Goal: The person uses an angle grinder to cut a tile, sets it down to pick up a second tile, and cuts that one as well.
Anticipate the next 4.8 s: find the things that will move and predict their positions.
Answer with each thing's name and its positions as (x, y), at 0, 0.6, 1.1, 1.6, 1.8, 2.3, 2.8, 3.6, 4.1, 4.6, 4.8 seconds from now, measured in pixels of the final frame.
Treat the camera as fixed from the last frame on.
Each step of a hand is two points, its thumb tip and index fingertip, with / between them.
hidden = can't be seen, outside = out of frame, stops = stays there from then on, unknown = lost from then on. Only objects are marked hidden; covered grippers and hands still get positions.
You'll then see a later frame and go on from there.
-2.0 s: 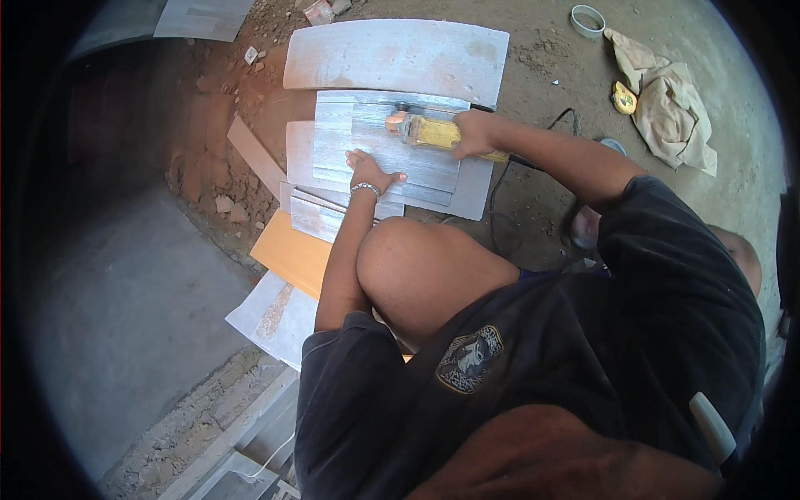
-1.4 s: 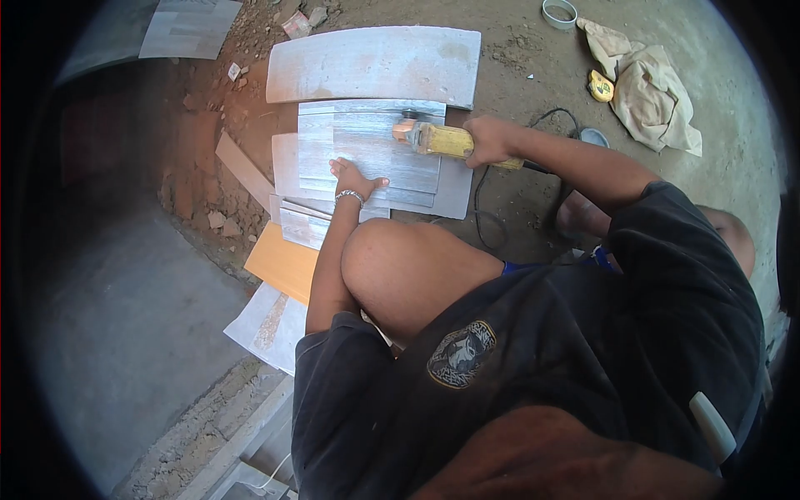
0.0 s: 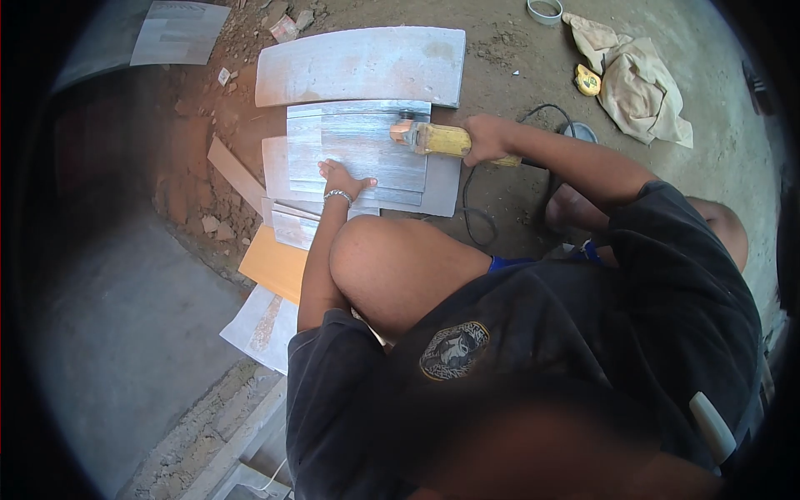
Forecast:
yellow angle grinder: (448, 140) (464, 142) (438, 138) (447, 141) (452, 140) (448, 132) (363, 4) (390, 23) outside (346, 10) (348, 12)
grey wood-grain tile: (358, 146) (357, 146) (358, 145) (357, 148) (357, 150) (359, 157) (345, 152) (358, 145) (351, 151) (292, 155) (295, 145)
left hand: (377, 184)/(324, 161) (377, 184)/(324, 161) (377, 184)/(325, 161) (376, 184)/(324, 161) (377, 184)/(324, 161) (377, 183)/(325, 161) (372, 182)/(327, 164) (437, 156)/(394, 143) (411, 160)/(393, 143) (311, 172)/(305, 180) (311, 168)/(304, 177)
right hand: (468, 163)/(469, 143) (484, 166)/(484, 148) (457, 161)/(462, 140) (468, 165)/(468, 143) (472, 166)/(475, 146) (467, 159)/(466, 139) (378, 24)/(385, 23) (350, 6)/(359, 13) (348, 16)/(361, 18) (345, 27)/(359, 27) (348, 30)/(364, 31)

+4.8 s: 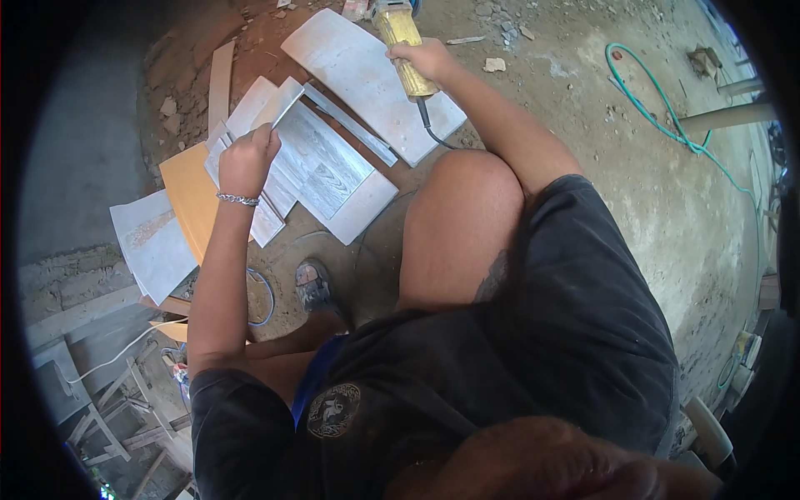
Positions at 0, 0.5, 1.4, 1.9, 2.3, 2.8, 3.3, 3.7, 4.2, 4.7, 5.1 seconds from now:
yellow angle grinder: (402, 41) (407, 55) (300, 110) (299, 104) (298, 104) (304, 108) (302, 107) (302, 107) (307, 112) (317, 120) (326, 127)
grey wood-grain tile: (280, 106) (309, 141) (307, 146) (312, 145) (310, 143) (304, 143) (300, 142) (309, 145) stops
left hand: (276, 133)/(267, 135) (361, 179)/(355, 179) (320, 191)/(288, 160) (327, 184)/(287, 147) stops
right hand: (389, 54)/(399, 63) (395, 72)/(408, 80) (296, 129)/(317, 111) (298, 120)/(317, 111) (296, 122)/(316, 115) (301, 126)/(323, 111) (299, 124)/(322, 110) (300, 125)/(321, 113) (308, 133)/(326, 125) (318, 141)/(335, 135) (328, 149)/(345, 140)

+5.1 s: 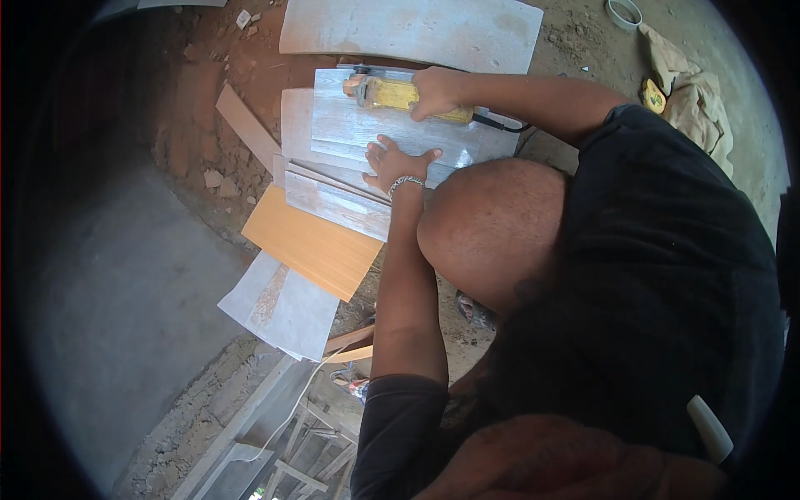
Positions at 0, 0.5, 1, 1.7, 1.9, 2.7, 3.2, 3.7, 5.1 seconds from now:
yellow angle grinder: (401, 95) (438, 102) (470, 109) (509, 120) (521, 123) (568, 56) (583, 45) (581, 41) (553, 55)
grey wood-grain tile: (395, 119) (398, 118) (398, 118) (404, 115) (404, 117) (392, 120) (322, 160) (307, 149) (388, 117)
left hand: (440, 155)/(380, 139) (459, 158)/(424, 135) (461, 156)/(423, 134) (461, 158)/(421, 137) (471, 164)/(432, 139) (487, 162)/(465, 138) (351, 212)/(336, 202) (319, 204)/(308, 202) (459, 179)/(452, 172)
right hand: (421, 117)/(431, 97) (458, 127)/(466, 104) (487, 136)/(497, 113) (529, 149)/(530, 128) (540, 154)/(540, 135) (579, 88)/(576, 78) (591, 74)/(587, 64) (594, 76)/(590, 65) (569, 87)/(566, 75)

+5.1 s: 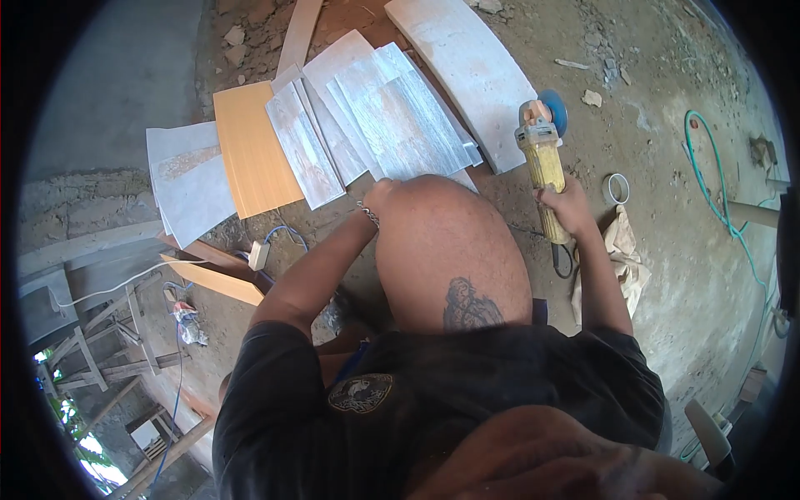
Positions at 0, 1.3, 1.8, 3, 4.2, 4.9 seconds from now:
yellow angle grinder: (545, 167) (413, 92) (412, 91) (413, 99) (414, 101) (435, 133)
left hand: (405, 195)/(404, 187) (403, 188)/(370, 138) unknown
right hand: (538, 192)/(542, 185) (408, 111)/(427, 110) (405, 112)/(424, 113) (408, 123)/(425, 122) (409, 126)/(428, 127) (431, 154)/(449, 153)

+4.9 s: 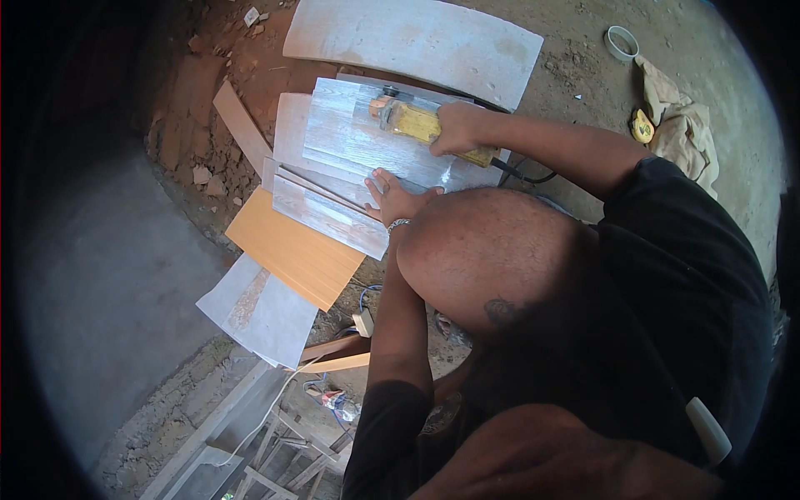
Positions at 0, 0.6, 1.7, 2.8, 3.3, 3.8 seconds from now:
yellow angle grinder: (424, 126) (431, 129) (531, 44) (489, 141) (449, 132) (444, 132)
grey wood-grain tile: hidden hidden (382, 147) (400, 139) (402, 139) hidden
right hand: (436, 150)/(452, 133) (442, 155)/(459, 137) (540, 73)/(543, 72) (512, 172)/(513, 149) (466, 162)/(477, 147) (461, 163)/(472, 144)

